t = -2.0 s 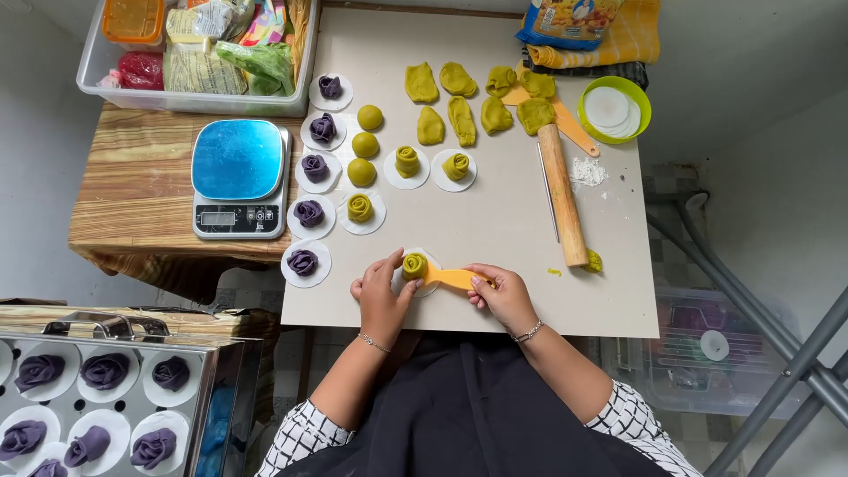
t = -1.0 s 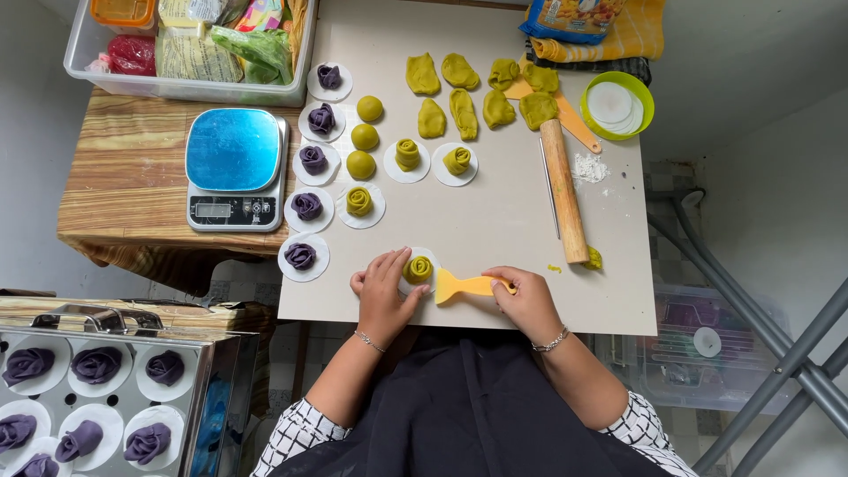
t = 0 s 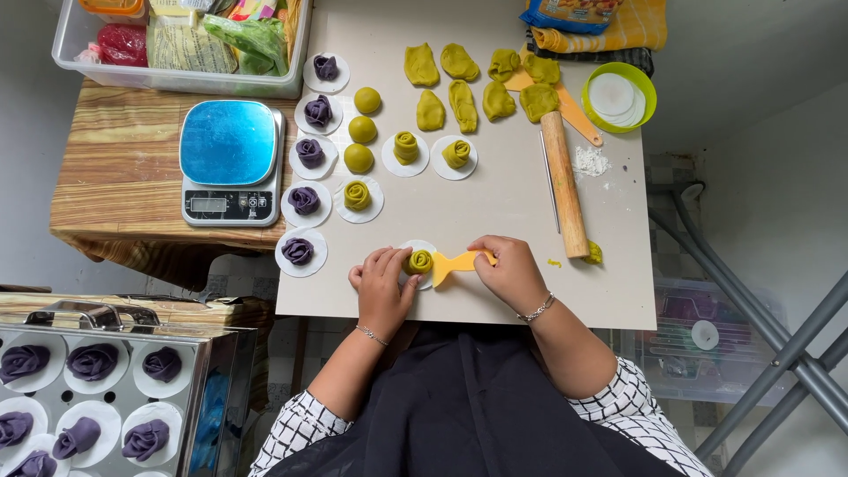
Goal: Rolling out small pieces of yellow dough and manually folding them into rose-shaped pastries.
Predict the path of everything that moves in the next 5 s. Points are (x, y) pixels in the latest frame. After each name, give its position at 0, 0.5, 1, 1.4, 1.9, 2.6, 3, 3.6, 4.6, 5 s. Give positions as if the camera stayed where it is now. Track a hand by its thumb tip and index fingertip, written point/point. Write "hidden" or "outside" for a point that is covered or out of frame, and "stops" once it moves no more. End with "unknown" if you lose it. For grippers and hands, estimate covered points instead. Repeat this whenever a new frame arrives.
yellow plastic dough scraper: (464, 262) (462, 257) (476, 239) (497, 222) (433, 268) (428, 272) (450, 260) (437, 269) (433, 270) (441, 265)
left hand: (417, 276)/(410, 250) (419, 275)/(412, 253) (412, 282)/(406, 241) (411, 281)/(398, 256) (425, 287)/(398, 256) (424, 287)/(399, 256) (402, 274)/(402, 254) stops
right hand: (481, 254)/(470, 249) (479, 251)/(470, 246) (496, 237)/(485, 226) (520, 236)/(515, 220) (456, 277)/(447, 264) (449, 284)/(440, 273) (480, 262)/(469, 256) (466, 269)/(455, 264) (460, 277)/(447, 271) (471, 274)/(459, 267)

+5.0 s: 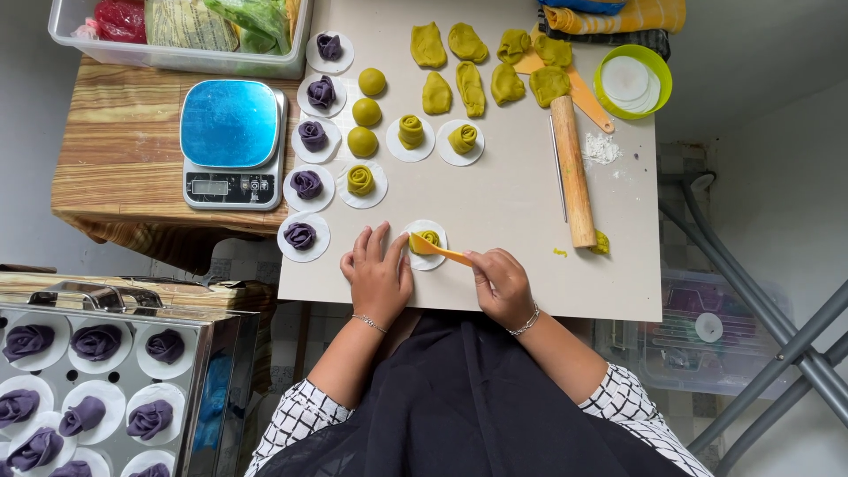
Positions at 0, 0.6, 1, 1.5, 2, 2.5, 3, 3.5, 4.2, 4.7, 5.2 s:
yellow plastic dough scraper: (445, 252) (443, 255) (522, 213) (513, 219) (513, 219) (513, 219) (513, 219) (513, 219) (507, 211) (530, 157) (534, 166)
yellow dough rose on paper liner: (425, 242) (425, 242) (425, 242) (433, 238) (431, 236) (431, 238) (419, 236) (361, 223) stops
left hand: (403, 261)/(407, 238) (404, 259)/(408, 238) (409, 259)/(408, 235) (421, 245)/(417, 232) (425, 244)/(416, 231) (435, 260)/(411, 222) (423, 257)/(394, 222) (366, 245)/(331, 218) (373, 255)/(363, 226) (481, 244)/(479, 208) (454, 230)/(453, 212)
right hand: (476, 262)/(463, 255) (471, 265)/(460, 258) (543, 231)/(543, 217) (443, 249)/(441, 224) (441, 253)/(441, 224) (440, 256)/(446, 223) (442, 256)/(441, 223) (441, 256)/(439, 225) (497, 241)/(505, 219) (502, 195)/(524, 171) (459, 227)/(452, 197)

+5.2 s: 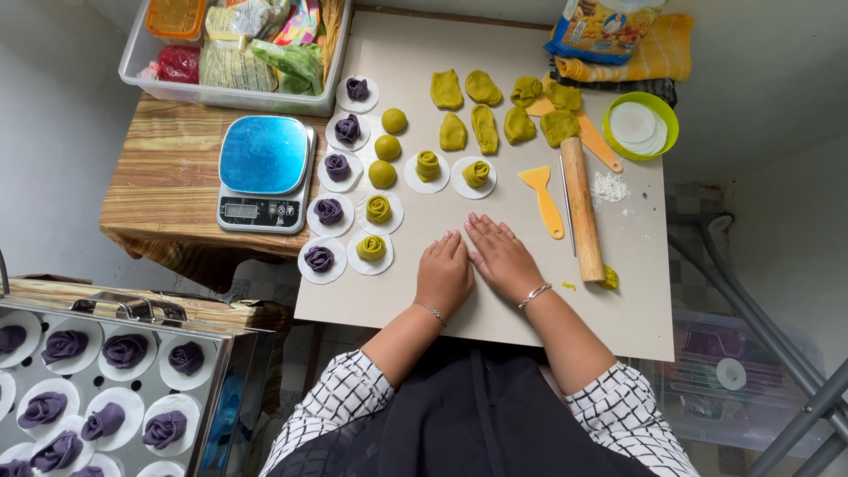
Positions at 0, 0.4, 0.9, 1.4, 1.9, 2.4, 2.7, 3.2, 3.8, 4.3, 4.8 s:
yellow dough ball: (382, 175) (385, 170) (414, 192) (444, 215) (474, 237) (485, 247) (498, 261) stops
left hand: (466, 258)/(465, 240) (391, 180)/(376, 165) (392, 178)/(377, 167) (392, 180)/(387, 165) (475, 250)/(472, 223) (490, 262)/(493, 230) (506, 277)/(509, 246) (497, 279)/(502, 240) (497, 275)/(502, 239) (498, 274)/(501, 239) (491, 282)/(489, 246)
right hand: (470, 255)/(465, 226) (434, 246)/(428, 221) (435, 245)/(427, 221) (435, 245)/(428, 223) (505, 222)/(494, 218) (500, 227)/(486, 223) (514, 243)/(496, 233) (494, 269)/(501, 243) (497, 264)/(502, 242) (500, 263)/(501, 245) (509, 259)/(502, 249)

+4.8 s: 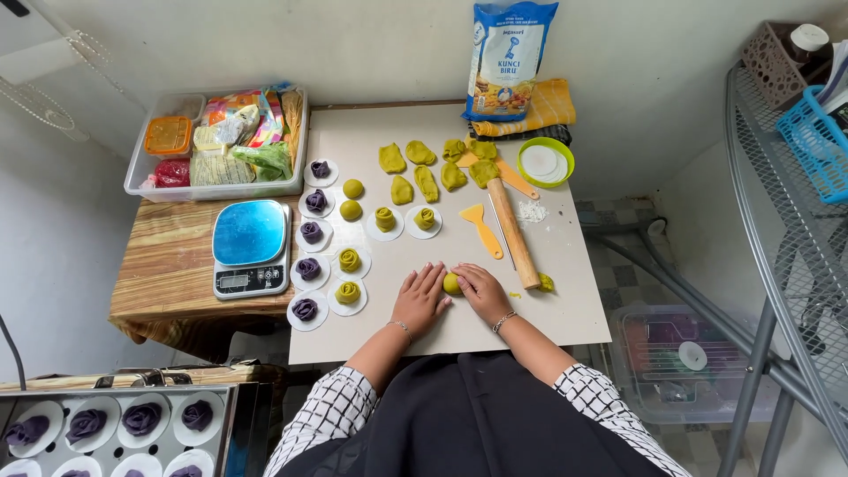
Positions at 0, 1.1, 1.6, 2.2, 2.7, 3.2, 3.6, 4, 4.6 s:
wooden rolling pin: (513, 233) (513, 233) (513, 233) (513, 230) (514, 229) (517, 218) (484, 257) (459, 279) (455, 277)
left hand: (451, 301)/(445, 272) (447, 304)/(445, 276) (446, 303)/(445, 276) (447, 302)/(445, 276) (460, 298)/(469, 279) (460, 298)/(465, 280) (416, 283)/(411, 261) (435, 281)/(429, 261) (432, 260)/(425, 249)
right hand: (459, 278)/(453, 271) (453, 292)/(457, 272) (473, 261)/(486, 245) (513, 253)/(522, 237) (516, 259)/(530, 244) (524, 255)/(537, 236) (510, 284)/(509, 260) (479, 288)/(470, 269) (477, 257)/(480, 236)

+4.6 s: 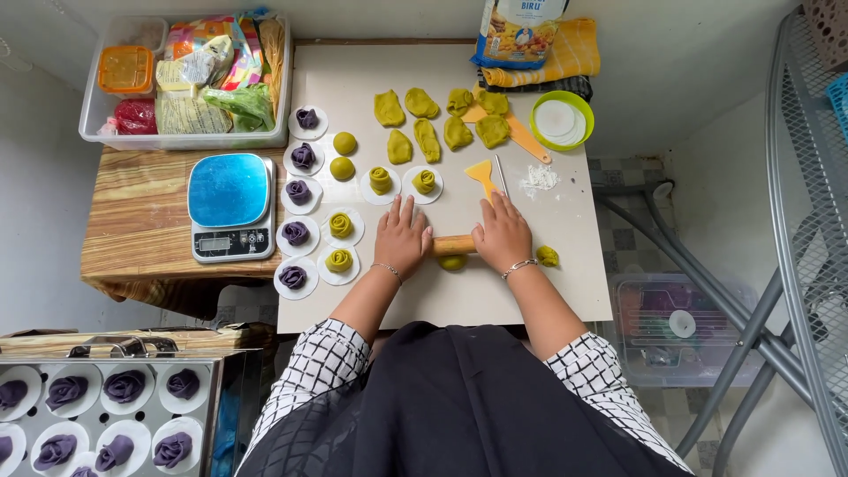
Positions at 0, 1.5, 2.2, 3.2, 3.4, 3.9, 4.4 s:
wooden rolling pin: (453, 245) (450, 265) (452, 257) (449, 268) (448, 262) (450, 255) (453, 246)
left hand: (430, 229)/(422, 215) (433, 274)/(416, 243) (432, 248)/(415, 223) (428, 284)/(414, 250) (430, 272)/(414, 240) (430, 250)/(417, 221) (436, 233)/(417, 204)
right hand: (479, 226)/(483, 203) (476, 267)/(479, 237) (476, 246)/(482, 218) (475, 278)/(477, 247) (473, 263)/(476, 234) (471, 246)/(477, 221) (474, 228)/(480, 204)

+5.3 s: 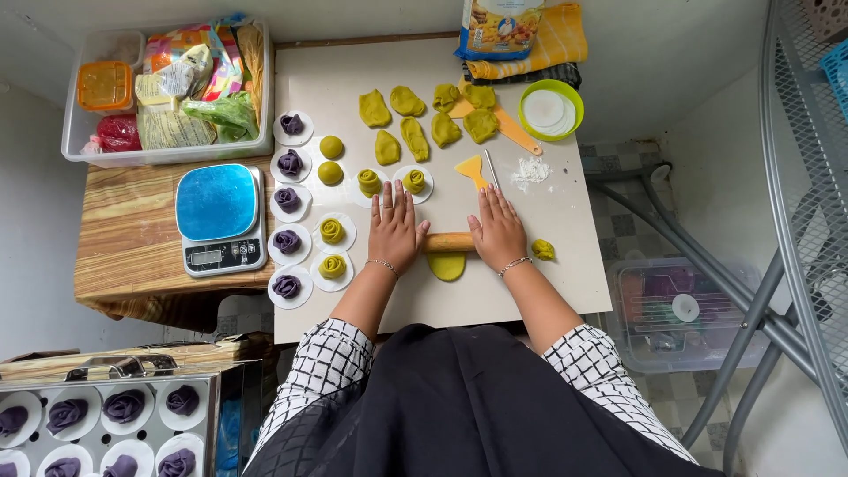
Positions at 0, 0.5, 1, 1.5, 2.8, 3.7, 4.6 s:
wooden rolling pin: (449, 242) (447, 261) (445, 256) (444, 244) (440, 259) (439, 252) (439, 247)
left hand: (430, 222)/(409, 193) (429, 271)/(412, 239) (426, 259)/(410, 232) (420, 230)/(401, 206) (420, 272)/(401, 240) (417, 257)/(401, 229) (413, 247)/(401, 224)
right hand: (471, 218)/(482, 192) (472, 263)/(480, 233) (471, 249)/(479, 220) (468, 221)/(477, 194) (466, 260)/(471, 232) (464, 247)/(467, 221) (461, 236)/(465, 213)

